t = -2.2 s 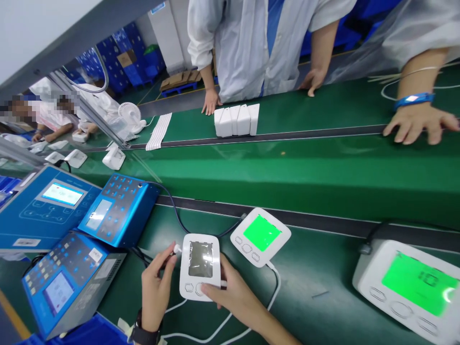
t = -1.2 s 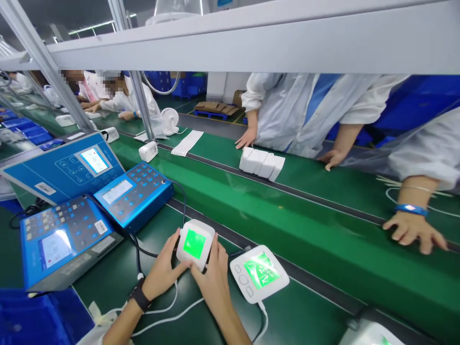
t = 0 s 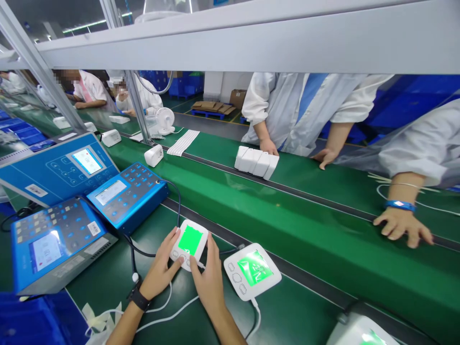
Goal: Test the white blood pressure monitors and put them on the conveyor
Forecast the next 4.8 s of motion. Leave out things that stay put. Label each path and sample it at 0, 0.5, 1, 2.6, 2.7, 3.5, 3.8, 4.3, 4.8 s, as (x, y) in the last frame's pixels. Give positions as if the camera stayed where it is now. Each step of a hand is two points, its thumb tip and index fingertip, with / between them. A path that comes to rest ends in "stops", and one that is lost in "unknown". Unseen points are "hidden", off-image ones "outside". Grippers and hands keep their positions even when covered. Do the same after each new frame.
white blood pressure monitor: (154, 155) (154, 155) (154, 155) (200, 169) (190, 193) (124, 296) (121, 288) (121, 290) (141, 285)
white power cable: (169, 317) (169, 317) (169, 317) hidden (149, 303) (135, 335) (141, 330) (133, 331) (137, 333)
left hand: (183, 256)/(180, 232) (183, 254)/(179, 228) (183, 254)/(178, 228) (182, 175)/(189, 164) (161, 199)/(176, 187) (123, 281)/(113, 258) (123, 272)/(126, 262) (126, 276)/(126, 255) (127, 274)/(131, 262)

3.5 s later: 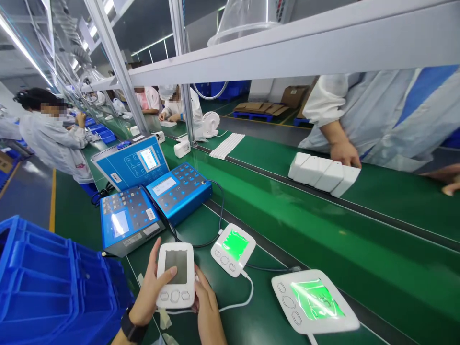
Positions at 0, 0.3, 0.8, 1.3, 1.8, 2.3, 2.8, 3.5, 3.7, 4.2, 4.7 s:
white blood pressure monitor: (175, 274) (175, 264) (175, 267) (188, 270) (189, 272) (185, 273) (181, 273) (189, 274) (191, 275) (185, 276) (192, 272)
left hand: (174, 261)/(163, 239) (174, 254)/(173, 246) (176, 258)/(173, 240) (174, 256)/(176, 247) (180, 264)/(182, 251) (175, 264)/(178, 251) (164, 253)/(166, 248) (175, 256)/(177, 251) (177, 258)/(178, 250) (171, 258)/(170, 254) (176, 255)/(179, 248)
right hand: (197, 275)/(191, 263) (196, 280)/(196, 283) (187, 288)/(188, 283) (188, 288)/(206, 262) (189, 284)/(205, 263) (189, 285)/(201, 265) (185, 290)/(197, 263) (187, 291)/(195, 265) (188, 292)/(196, 265) (185, 295)/(200, 260) (185, 288)/(202, 259)

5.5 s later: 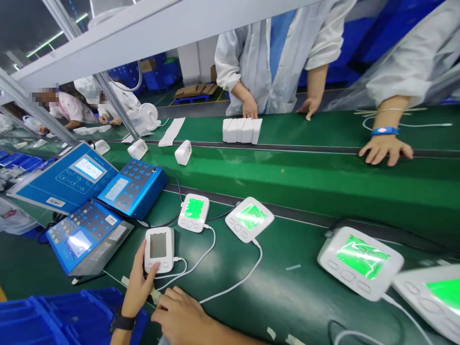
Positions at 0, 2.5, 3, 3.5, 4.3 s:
white blood pressure monitor: (183, 152) hidden hidden (274, 277) (319, 306)
right hand: (155, 327)/(156, 320) outside outside outside outside

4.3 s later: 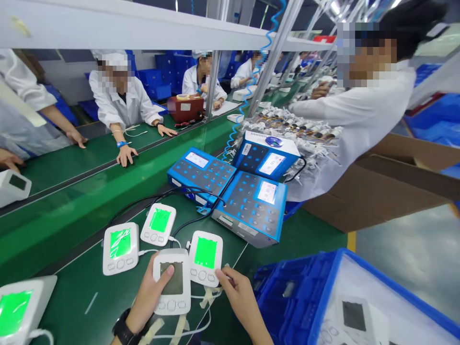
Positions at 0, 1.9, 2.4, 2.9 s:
white blood pressure monitor: (172, 281) (179, 291) (199, 265) (213, 246)
black air hose with white plug: (188, 245) hidden (192, 247) (194, 235)
left hand: (172, 261)/(167, 252) (175, 271)/(173, 257) (191, 254)/(191, 242) (191, 241)/(193, 233)

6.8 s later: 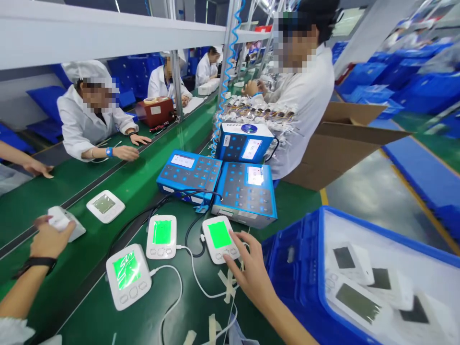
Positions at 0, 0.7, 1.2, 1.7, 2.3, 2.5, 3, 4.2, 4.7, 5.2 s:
white blood pressure monitor: (66, 223) outside outside outside (136, 317) (143, 325) (176, 269) (180, 252) (181, 252) (183, 250)
white power cable: (194, 273) (194, 273) (177, 252) (200, 302) (169, 311) outside hidden (194, 305) stops
black air hose with white plug: hidden hidden hidden hidden hidden hidden hidden (159, 233) (159, 236) (171, 237)
right hand: (227, 252)/(226, 231) (150, 329)/(141, 329) (179, 261)/(175, 250) (169, 260)/(184, 269) (171, 303)/(185, 319) (171, 323)/(188, 336) (185, 287)/(183, 257) (180, 265)/(180, 249) (179, 266)/(186, 240) (182, 264)/(185, 240)

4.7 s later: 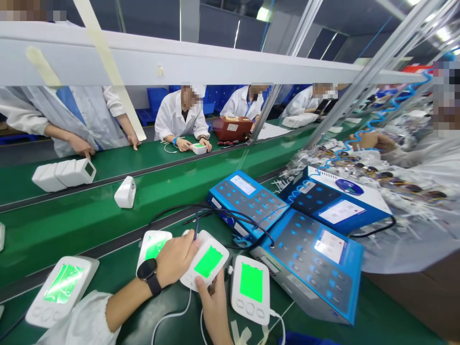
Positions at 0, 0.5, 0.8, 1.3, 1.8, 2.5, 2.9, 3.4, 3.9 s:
white blood pressure monitor: (206, 263) (208, 263) (214, 263) (204, 257) (192, 242) (193, 243) stops
white blood pressure monitor: hidden hidden (191, 262) (129, 206) (145, 197) stops
white blood pressure monitor: (125, 193) (125, 193) (125, 193) (125, 193) (171, 170) (174, 169) (154, 202) (108, 308) outside
black air hose with white plug: (195, 235) (205, 243) (213, 244) (213, 244) hidden hidden hidden hidden hidden
left hand: (198, 238)/(197, 242) (201, 242)/(197, 241) (204, 248)/(205, 232) (140, 194)/(133, 189) (163, 181)/(158, 168) (177, 184)/(179, 175) (144, 230)/(158, 215) (100, 320)/(111, 287) outside
right hand: (199, 274)/(212, 255) (203, 274)/(212, 254) (211, 273)/(221, 255) (201, 265)/(215, 248) (195, 251)/(207, 236) (194, 251)/(208, 237) (200, 256)/(199, 245) (145, 284)/(145, 272) (88, 250)/(108, 223)

